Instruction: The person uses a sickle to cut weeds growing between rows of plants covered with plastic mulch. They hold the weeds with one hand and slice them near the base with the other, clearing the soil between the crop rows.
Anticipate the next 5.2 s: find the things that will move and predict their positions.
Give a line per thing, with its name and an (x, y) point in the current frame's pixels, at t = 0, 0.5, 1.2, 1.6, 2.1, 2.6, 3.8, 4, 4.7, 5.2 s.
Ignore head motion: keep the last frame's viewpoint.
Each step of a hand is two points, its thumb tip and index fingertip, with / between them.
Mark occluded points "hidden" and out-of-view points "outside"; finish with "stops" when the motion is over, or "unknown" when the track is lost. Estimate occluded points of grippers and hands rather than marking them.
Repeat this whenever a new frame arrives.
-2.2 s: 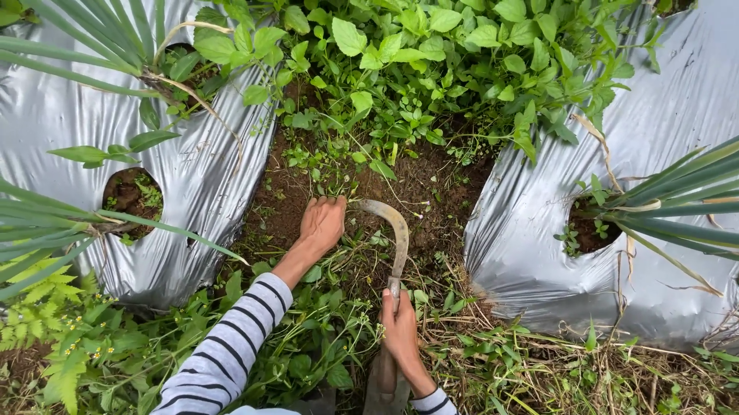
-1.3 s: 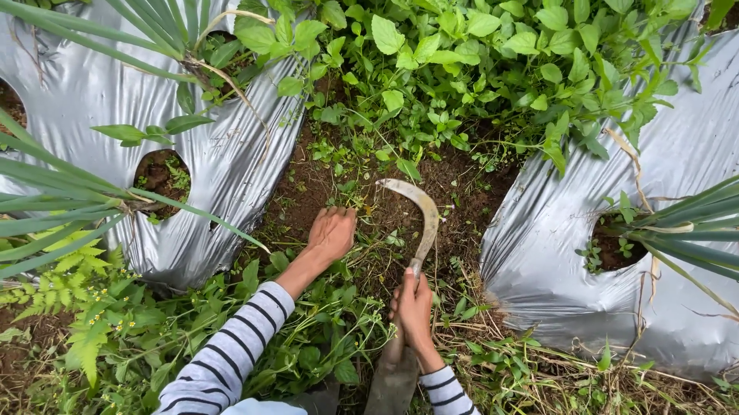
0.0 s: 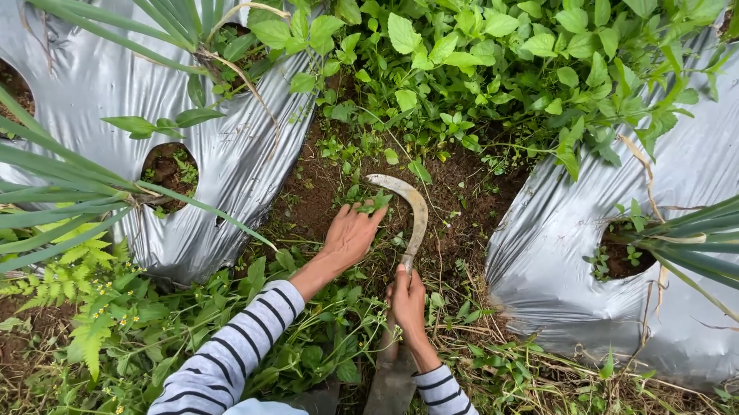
curved sickle with wooden handle: (411, 250) (436, 219) (409, 235) (407, 234) (422, 215) (420, 241) (395, 244) (404, 240) (395, 241) (408, 246)
small bunch of green weeds: (369, 204) (348, 207) (347, 209) (350, 203) (341, 201) hidden hidden hidden hidden hidden
left hand: (369, 227)/(370, 222) (359, 234)/(357, 211) (357, 229)/(355, 208) (345, 221)/(349, 211) (338, 218)/(338, 215) (368, 216)/(382, 188) (333, 208)/(341, 195) (332, 210)/(341, 197) (324, 242)/(324, 236) (348, 222)/(339, 186)
right hand: (403, 262)/(395, 275) (422, 233)/(411, 244) (402, 247)/(394, 260) (399, 247)/(393, 261) (408, 232)/(402, 245) (400, 260)/(398, 264) (389, 258)/(388, 274) (393, 255)/(389, 269) (387, 259)/(390, 270) (394, 262)/(398, 277)

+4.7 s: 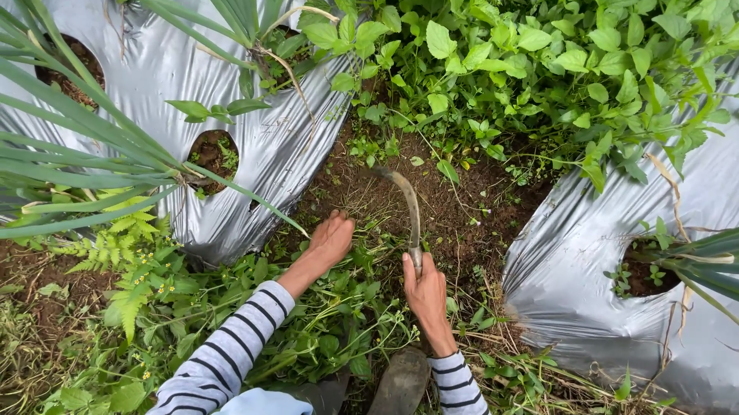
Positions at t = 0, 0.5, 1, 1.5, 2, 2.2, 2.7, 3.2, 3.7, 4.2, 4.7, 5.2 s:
curved sickle with wooden handle: (415, 243) (426, 249) (454, 249) (463, 264) (442, 279) (459, 288) (482, 281) (538, 293) (537, 281) (486, 233) (499, 227) (485, 240)
left hand: (343, 243)/(344, 237) (369, 223)/(363, 188) (368, 259)/(379, 245) (383, 252)/(398, 212) (390, 260)/(396, 249) (383, 268)/(382, 269) (412, 292)/(406, 266) (433, 276)/(410, 260) (418, 245)/(408, 234) (447, 184)/(469, 175) (439, 183)/(437, 175) (411, 181)/(415, 175)
right hand: (406, 260)/(407, 272) (412, 263)/(414, 279) (435, 265)/(432, 283) (452, 278)/(443, 291) (437, 292)/(430, 305) (447, 303)/(441, 320) (466, 297)/(460, 308) (520, 301)/(509, 314) (517, 294)/(506, 305) (474, 240)/(459, 255) (489, 230)/(469, 245) (477, 245)/(459, 259)

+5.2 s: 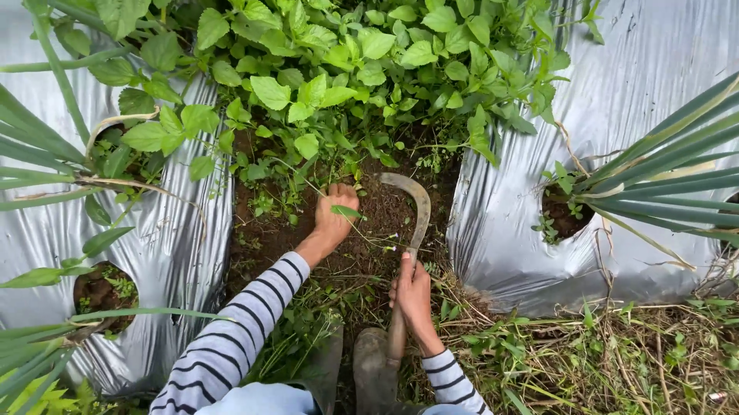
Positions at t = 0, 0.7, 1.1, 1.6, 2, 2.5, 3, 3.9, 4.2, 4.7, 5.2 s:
curved sickle with wooden handle: (413, 246) (409, 241) (403, 243) (413, 231) (405, 234) (405, 215) (393, 233) (383, 229) (400, 220) (408, 219) (382, 229)
left hand: (334, 200)/(335, 193) (341, 210)/(339, 209) (333, 207)/(332, 206) (335, 208)/(332, 207) (327, 208)/(325, 202) (327, 211)/(323, 208) (320, 211)/(320, 207) (308, 225)/(309, 217) (310, 226)/(312, 217) (333, 204)/(344, 184) (307, 213)/(307, 210)
right hand: (407, 255)/(398, 273) (402, 255)/(392, 272) (397, 254)/(386, 271) (403, 242)/(395, 255) (397, 251)/(390, 261) (397, 232)/(389, 247) (389, 244)/(381, 262) (380, 243)/(373, 260) (390, 235)/(383, 252) (397, 233)/(387, 248) (376, 237)/(371, 255)

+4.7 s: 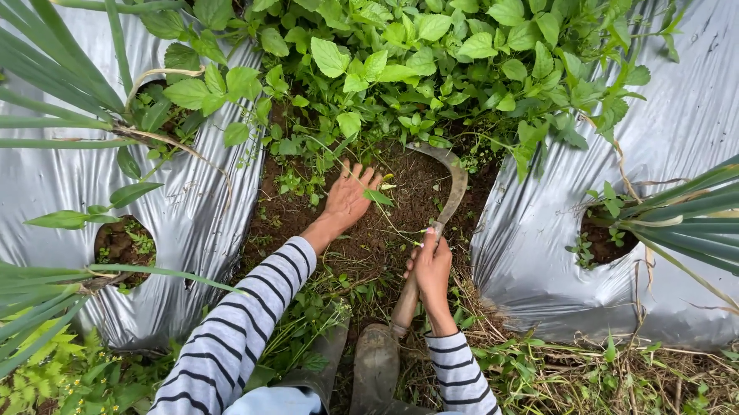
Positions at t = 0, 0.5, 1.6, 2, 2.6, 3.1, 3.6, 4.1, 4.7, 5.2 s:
curved sickle with wooden handle: (440, 222) (411, 228) (420, 194) (405, 192) (396, 230) (403, 202) (392, 183) (384, 201) (396, 207) (387, 186)
long-stemmed leafy weed: (354, 78) (354, 78) (354, 78) (354, 78) (354, 78) (354, 78) (354, 78) (354, 78) (312, 100) (292, 99)
left hand: (362, 195)/(377, 176) (334, 200)/(335, 197) (341, 240)/(353, 211) (358, 276)/(366, 250) (357, 278)/(361, 257) (356, 275)/(359, 259) stops
right hand: (427, 234)/(414, 249) (404, 236)/(395, 253) (408, 212)/(399, 227) (398, 208)/(391, 225) (390, 238)/(384, 257) (392, 216)/(386, 224) (387, 199)/(382, 216) (379, 207)/(376, 226) (385, 221)/(383, 235) (379, 201)/(375, 215)

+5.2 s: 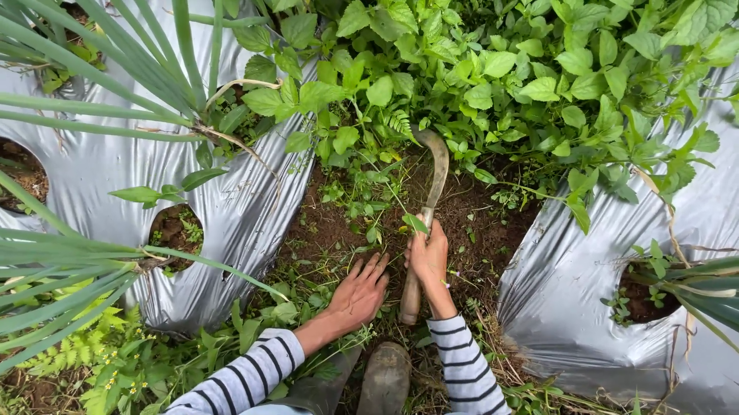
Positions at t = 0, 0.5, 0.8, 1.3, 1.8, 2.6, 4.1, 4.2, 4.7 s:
curved sickle with wooden handle: (428, 207) (438, 213) (394, 248) (430, 233) (420, 230) (400, 218) (399, 267) (399, 258) (388, 255)
long-stemmed leafy weed: (356, 115) (429, 214) (405, 266) (395, 238) (358, 209) hidden hidden hidden hidden
left hand: (385, 293)/(386, 276) (384, 291)/(387, 275) (388, 286)/(393, 274) (372, 258)/(375, 250) (372, 271)/(366, 267) (346, 210)/(337, 184) (349, 256)/(327, 218) (358, 247)/(332, 223) (361, 234)/(350, 224)
right hand: (418, 221)/(411, 234) (424, 231)/(416, 245) (402, 290)/(398, 281) (419, 267)/(419, 282) (407, 248)/(408, 258) (392, 237)/(395, 247) (391, 286)/(396, 296) (390, 274)/(395, 282) (386, 273)/(392, 280)

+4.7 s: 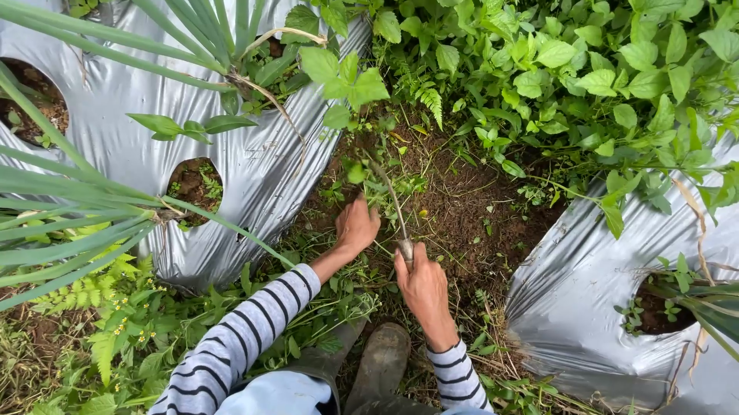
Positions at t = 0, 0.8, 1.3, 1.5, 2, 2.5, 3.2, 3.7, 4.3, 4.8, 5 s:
curved sickle with wooden handle: (404, 235) (407, 245) (402, 247) (407, 246) (396, 249) (410, 244) (404, 243) (395, 256) (424, 260) (434, 262) (389, 253)
left hand: (376, 212)/(365, 200) (361, 229)/(351, 212) (353, 229)/(344, 213) (355, 232)/(342, 216) (357, 230)/(345, 213) (349, 247)/(349, 238) (342, 242)/(345, 228) (344, 237)/(347, 229) (348, 236)/(347, 228) (345, 247)/(346, 230) (345, 246)/(346, 229)
right hand: (400, 253)/(405, 261) (394, 262)/(399, 277) (392, 264)/(401, 281) (394, 263)/(403, 281) (386, 265)/(393, 278) (398, 260)/(402, 280) (395, 265)/(397, 281) (384, 269)/(383, 271) (410, 284)/(410, 288) (416, 280)/(415, 290) (382, 273)/(385, 281)

